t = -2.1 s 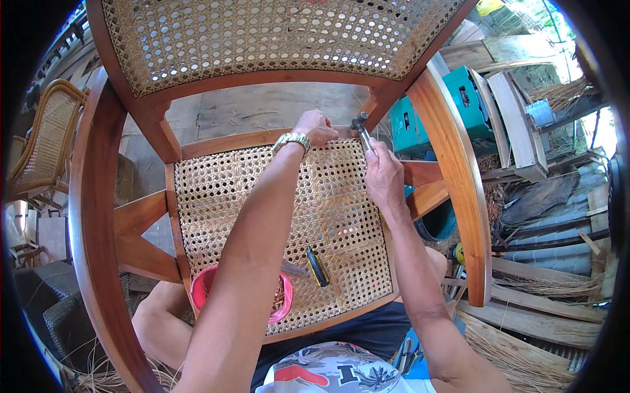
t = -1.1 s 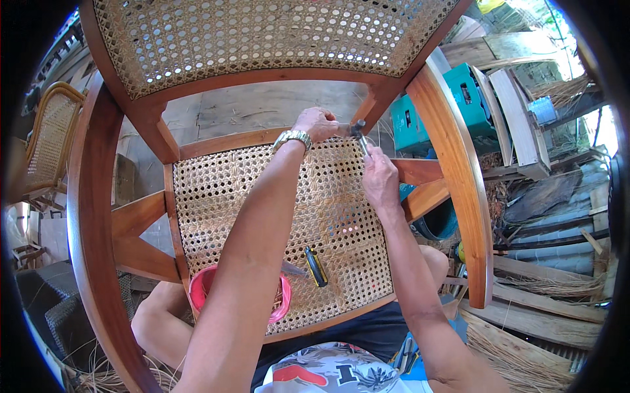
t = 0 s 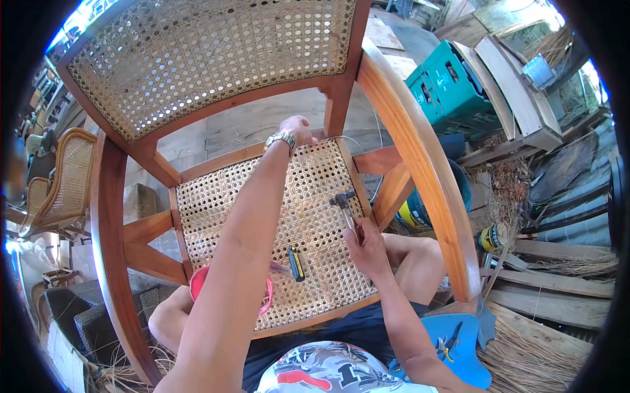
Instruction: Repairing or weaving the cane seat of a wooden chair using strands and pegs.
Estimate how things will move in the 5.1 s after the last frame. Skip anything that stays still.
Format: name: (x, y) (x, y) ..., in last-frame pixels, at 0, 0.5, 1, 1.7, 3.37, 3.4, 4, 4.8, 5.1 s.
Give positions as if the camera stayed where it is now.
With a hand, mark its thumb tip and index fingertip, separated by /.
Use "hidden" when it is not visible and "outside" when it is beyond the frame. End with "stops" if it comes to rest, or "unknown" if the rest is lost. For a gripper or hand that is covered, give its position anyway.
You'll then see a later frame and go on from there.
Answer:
long thin cane strand: (323, 139) (300, 138) (112, 263) (208, 192) (185, 193) (179, 196) (132, 232) (232, 209) hidden
left hand: (319, 144)/(306, 132) (283, 141)/(276, 131) (79, 181)/(83, 164) (56, 189)/(57, 181) (148, 193)/(159, 191) (148, 194)/(160, 192) (85, 276)/(91, 259) (175, 148)/(183, 143) (239, 201)/(222, 185)
right hand: (347, 231)/(354, 224) (340, 235)/(343, 225) (342, 225)/(348, 215) (340, 226)/(348, 216) (167, 177)/(170, 165) (176, 180)/(178, 164) (227, 184)/(230, 180) (265, 230)/(265, 227) (258, 285)/(249, 279)

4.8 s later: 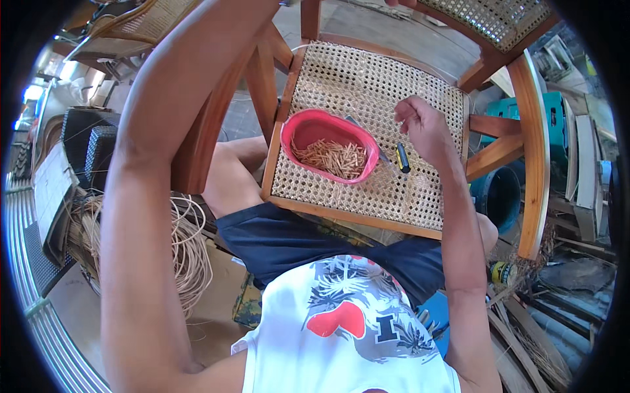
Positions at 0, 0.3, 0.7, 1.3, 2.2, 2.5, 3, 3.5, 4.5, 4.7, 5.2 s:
long thin cane strand: (428, 65) hidden hidden hidden hidden hidden hidden hidden hidden (461, 72) (351, 54)
small wooden peg: hidden hidden hidden (330, 151) (348, 140) (418, 98) (443, 95) (452, 90) (459, 73) (474, 59) (462, 77)
left hand: outside/(415, 1) (377, 80)/(366, 60) (396, 80)/(383, 54) (387, 70)/(376, 44) (386, 73)/(376, 53) (407, 103)/(424, 78) (439, 109)/(450, 94) (436, 101)/(444, 86) (459, 76)/(455, 72) (467, 61)/(462, 57) (460, 80)/(457, 80)
right hand: (401, 111)/(398, 111) (362, 155)/(354, 146) (336, 157)/(329, 148) (334, 152)/(337, 149) (353, 141)/(349, 132) (430, 97)/(432, 83) (452, 99)/(452, 83) (451, 103)/(454, 85) (458, 77)/(455, 76) (474, 63)/(471, 63) (467, 80)/(468, 80)

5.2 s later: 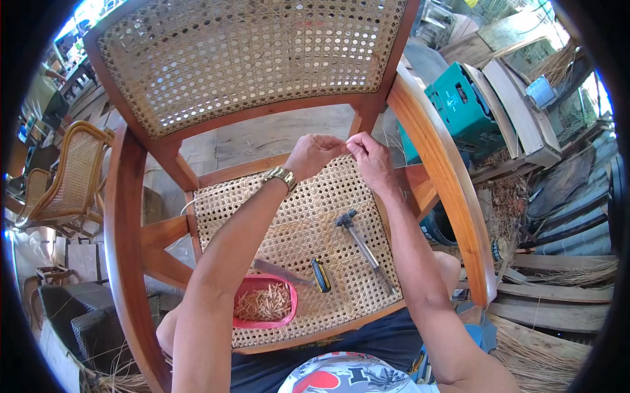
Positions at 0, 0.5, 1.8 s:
left hand: (345, 150)/(343, 148) (326, 157)/(323, 155) (335, 145)/(331, 148)
right hand: (351, 145)/(353, 143) (346, 153)/(347, 151) (346, 153)/(343, 153)

